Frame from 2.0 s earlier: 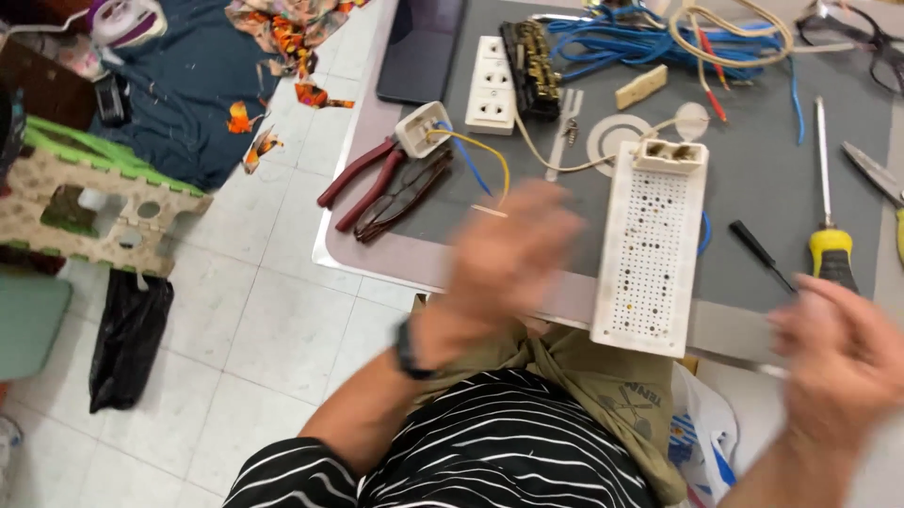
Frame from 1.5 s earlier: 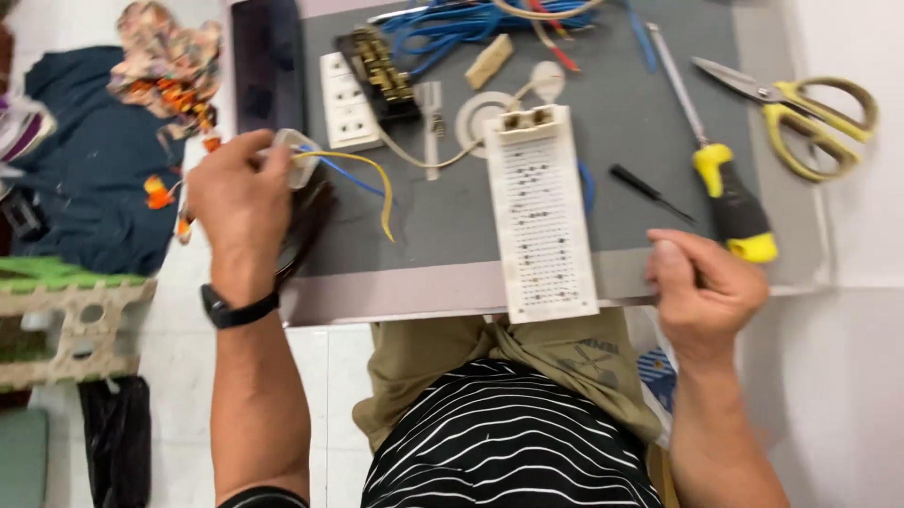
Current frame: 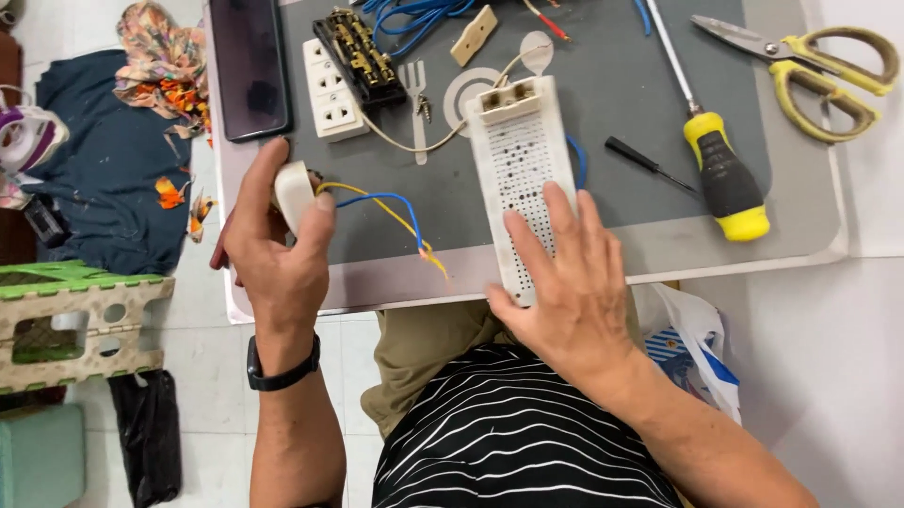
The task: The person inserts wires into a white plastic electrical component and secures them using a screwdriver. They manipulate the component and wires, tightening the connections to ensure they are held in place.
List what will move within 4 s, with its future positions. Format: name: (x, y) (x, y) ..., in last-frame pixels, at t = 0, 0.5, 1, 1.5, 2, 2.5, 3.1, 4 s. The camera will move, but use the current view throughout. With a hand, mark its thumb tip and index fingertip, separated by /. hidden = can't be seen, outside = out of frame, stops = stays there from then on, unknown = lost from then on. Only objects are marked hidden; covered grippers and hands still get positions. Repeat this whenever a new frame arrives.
white perforated mounting board: (525, 186) (648, 117) (653, 102) (533, 180) (554, 185) stops
white switch with blue and yellow wires: (297, 195) (379, 216) (379, 182) (339, 140) (413, 170) (410, 192) (423, 117) (443, 100)
left hand: (328, 201)/(289, 147) (395, 226)/(363, 174) (400, 202)/(358, 149) (359, 178)/(304, 93) (431, 223)/(411, 121) (422, 235)/(410, 131) (429, 171)/(414, 26) (479, 110)/(465, 48)
right hand: (493, 288)/(517, 211) (702, 215)/(664, 127) (736, 191)/(668, 121) (521, 247)/(539, 199) (466, 223)/(459, 237) (582, 250)/(561, 241) (586, 157)/(583, 156) (540, 119)/(535, 116)

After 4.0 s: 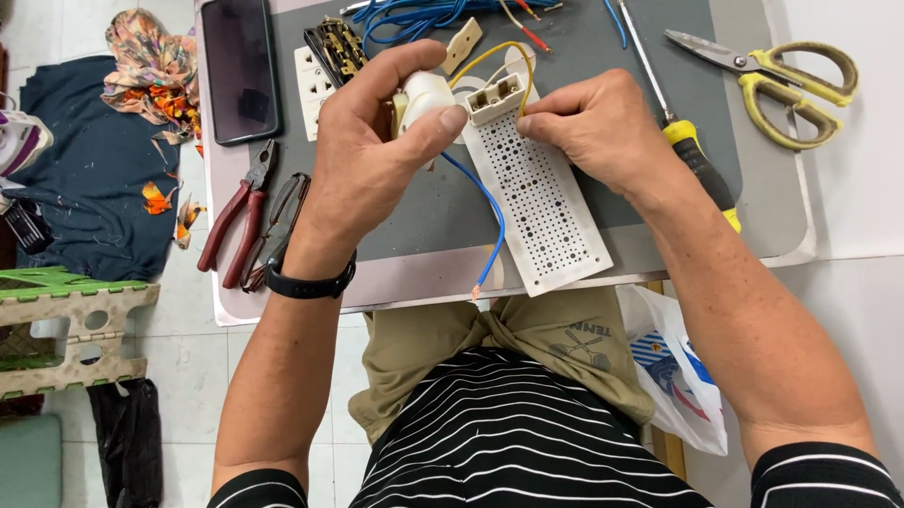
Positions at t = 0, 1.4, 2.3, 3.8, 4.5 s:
white switch with blue and yellow wires: (425, 104) (484, 74) (478, 84) (485, 112) (418, 154)
left hand: (459, 113)/(446, 55) (475, 101)/(527, 9) (469, 112)/(516, 20) (483, 138)/(517, 59) (458, 171)/(453, 144)
right hand: (520, 125)/(516, 122) (523, 102)/(532, 120) (521, 95)/(533, 108) (501, 263)/(560, 161) (544, 217)/(560, 170)

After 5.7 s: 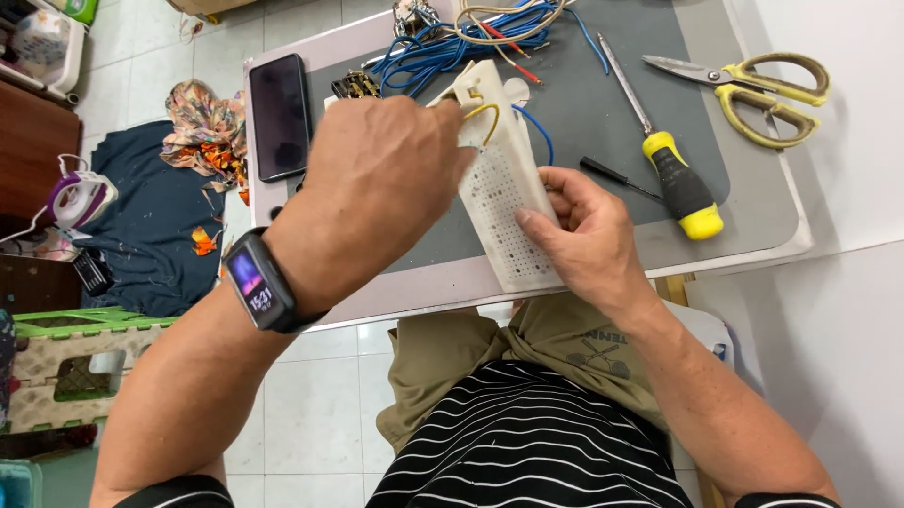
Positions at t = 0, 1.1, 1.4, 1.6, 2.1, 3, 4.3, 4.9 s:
white perforated mounting board: (503, 183) (516, 173) (525, 170) (514, 174) (533, 180) (527, 187) (494, 163) (500, 161)
white switch with blue and yellow wires: hidden hidden (460, 204) (463, 199) (472, 186) (491, 153) (464, 165) (446, 157)
left hand: (427, 148)/(415, 172) (492, 138)/(493, 141) (491, 163)/(480, 143) (471, 156)/(471, 168) (477, 208)/(511, 123) (481, 176)/(478, 125) (458, 182)/(456, 160) (476, 194)/(404, 132)
right hand: (521, 214)/(526, 179) (531, 213)/(540, 155) (537, 209)/(551, 152) (533, 215)/(541, 159) (546, 206)/(559, 152) (543, 211)/(548, 161) (515, 225)/(526, 167) (495, 229)/(513, 171)

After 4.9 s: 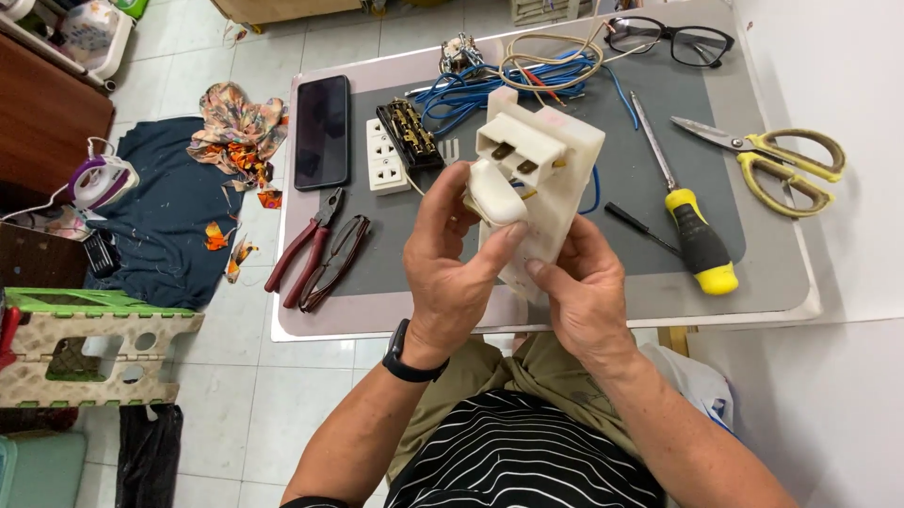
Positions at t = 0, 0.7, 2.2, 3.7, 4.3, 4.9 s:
white perforated mounting board: (538, 200) (539, 201) (535, 193) (521, 201) (518, 225) (514, 239)
white switch with blue and yellow wires: (496, 193) (499, 180) (499, 197) (492, 207) (516, 200) (506, 202)
left hand: (519, 230)/(460, 167) (516, 207)/(468, 150) (517, 223)/(475, 161) (498, 232)/(462, 193) (491, 208)/(487, 185) (512, 189)/(475, 197)
right hand: (525, 263)/(550, 211) (520, 263)/(548, 202) (530, 275)/(551, 218) (515, 281)/(538, 227) (518, 284)/(533, 229) (527, 284)/(533, 220)

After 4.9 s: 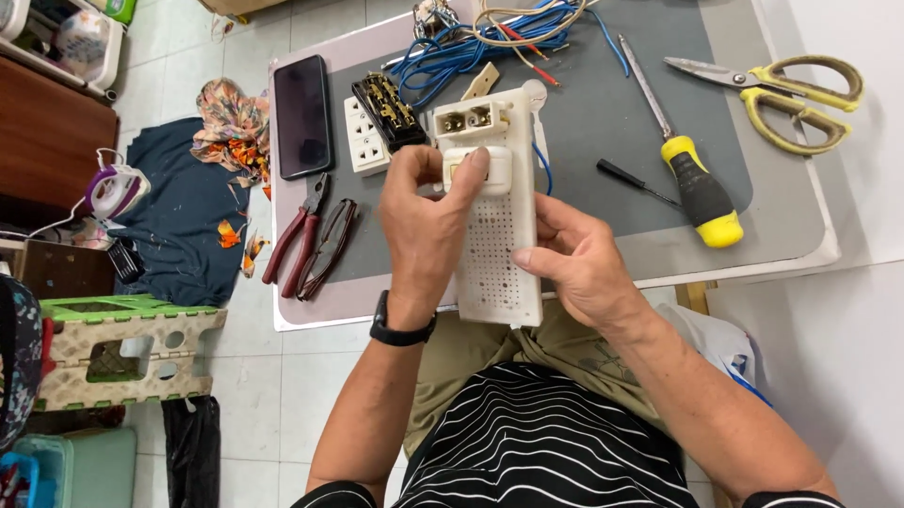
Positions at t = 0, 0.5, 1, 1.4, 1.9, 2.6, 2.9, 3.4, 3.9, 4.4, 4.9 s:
white perforated mounting board: (494, 209) (496, 207) (510, 212) (509, 213) (503, 215) (494, 223) (494, 223) (492, 225) (490, 229) stops
white switch with blue and yellow wires: (479, 171) (482, 176) (499, 182) (497, 183) (498, 183) (487, 179) (486, 181) stops
small black screwdriver: (633, 181) (633, 181) (633, 181) (633, 181) (618, 173) (544, 149) (526, 159) (527, 161) (519, 161) (512, 160) (510, 160)
left hand: (482, 156)/(448, 168) (486, 160)/(441, 119) (503, 186)/(438, 135) (509, 197)/(489, 165) (499, 195)/(485, 176) (488, 189)/(490, 176) (489, 189)/(490, 175) (488, 192)/(489, 178) stops
right hand: (510, 255)/(513, 187) (511, 235)/(509, 179) (516, 185)/(520, 146) (513, 180)/(516, 147) (610, 173)/(628, 140) (531, 149)/(539, 135) (509, 165)/(512, 148) (513, 163)/(516, 151) (498, 152)/(533, 147) (503, 143)/(540, 131) (493, 142)/(562, 130)

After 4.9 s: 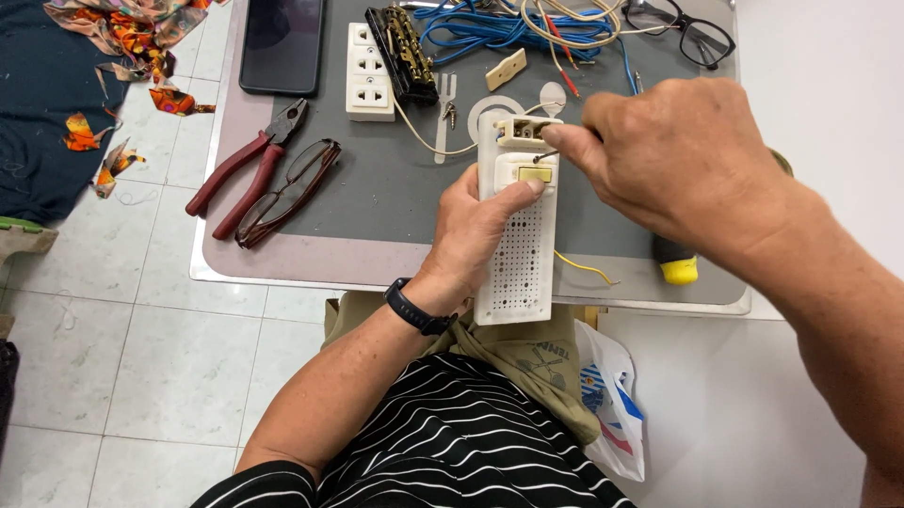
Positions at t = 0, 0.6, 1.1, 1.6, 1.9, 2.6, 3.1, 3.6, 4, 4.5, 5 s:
white perforated mounting board: (517, 220) (521, 224) (520, 226) (519, 225) (517, 223) (560, 153) (586, 153) (576, 165) (580, 175) (563, 222) (541, 210)
white switch with blue and yellow wires: (528, 174) (535, 182) (535, 180) (534, 181) (533, 180) (575, 193) (578, 204) (567, 210) (565, 220) hidden hidden
small black screwdriver: (554, 152) (567, 148) (563, 156) (571, 155) (561, 162) (647, 222) (655, 249) (619, 236) (602, 244) hidden hidden
left hand: (535, 184)/(525, 169) (542, 193)/(530, 178) (543, 192)/(531, 176) (541, 193)/(529, 179) (541, 193)/(529, 175) (584, 219)/(541, 207) (582, 204)/(560, 158) (562, 210)/(549, 178) (551, 209)/(546, 187) (593, 240)/(576, 242) (578, 222)/(568, 237)
right hand: (554, 129)/(624, 140) (574, 138)/(594, 144) (579, 130)/(620, 149) (582, 127)/(625, 157) (582, 158)/(616, 167) (635, 232)/(672, 244) (640, 247)/(636, 229) (632, 240)/(598, 260) (608, 235)/(603, 274) (625, 227)/(579, 201) (632, 206)/(582, 187)

